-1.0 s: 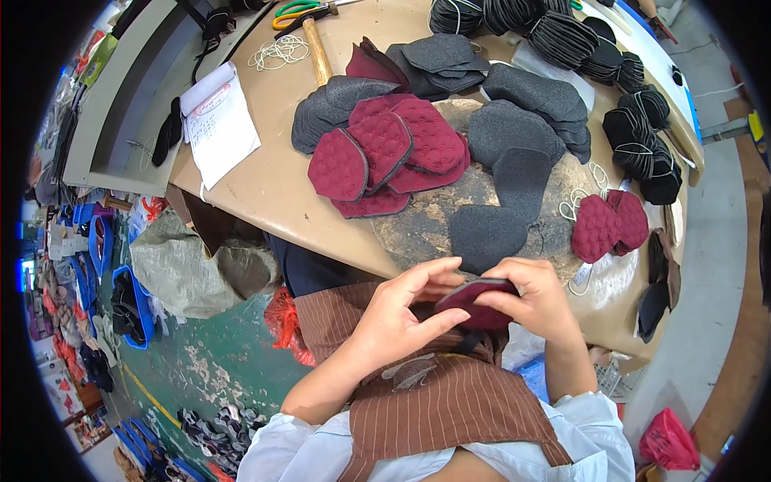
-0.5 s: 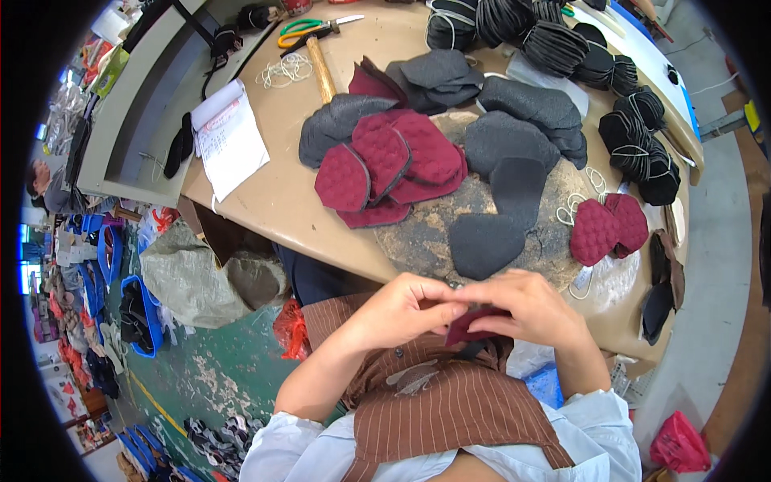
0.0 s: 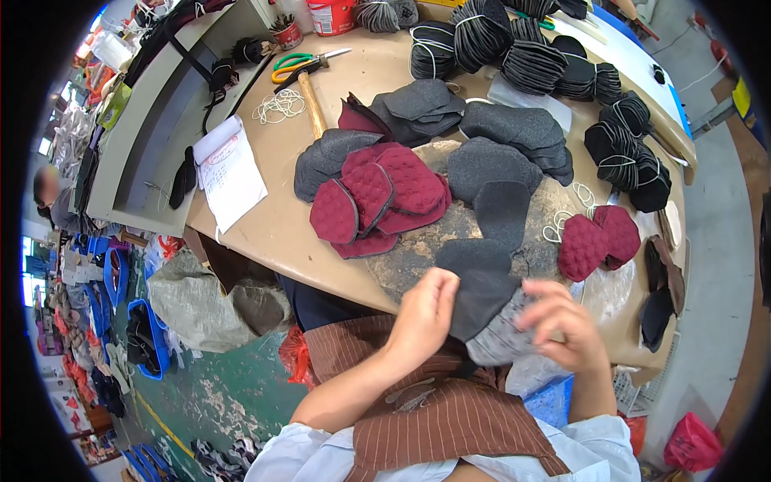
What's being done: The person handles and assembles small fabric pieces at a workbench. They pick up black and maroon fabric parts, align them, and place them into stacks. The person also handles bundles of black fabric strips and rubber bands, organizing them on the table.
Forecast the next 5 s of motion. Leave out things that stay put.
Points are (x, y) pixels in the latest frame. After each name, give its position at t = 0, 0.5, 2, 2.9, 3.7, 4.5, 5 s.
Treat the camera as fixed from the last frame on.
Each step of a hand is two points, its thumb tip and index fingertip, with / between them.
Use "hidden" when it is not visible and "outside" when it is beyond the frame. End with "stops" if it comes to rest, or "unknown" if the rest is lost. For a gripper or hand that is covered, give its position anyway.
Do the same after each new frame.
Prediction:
maroon quilted fabric pad: (506, 331) (519, 344) (469, 289) (470, 286) (382, 213) (373, 221) (356, 256)
dark gray fabric piece: (479, 301) (464, 284) (476, 323) hidden hidden hidden hidden
stack of maroon quilted pads: (377, 196) (377, 196) (377, 196) (377, 196) (359, 207) (360, 206) (350, 238)
left hand: (456, 283)/(454, 285) (455, 316)/(448, 285) (441, 358)/(445, 324) (475, 335)/(478, 291) (349, 222)/(319, 201) (347, 220)/(353, 213) (360, 259)/(334, 227)
right hand: (532, 344)/(542, 337) (520, 330)/(523, 315) (475, 281)/(476, 273) (492, 278)/(507, 279) (387, 190)/(394, 161) (403, 200)/(409, 175) (393, 236)/(390, 203)

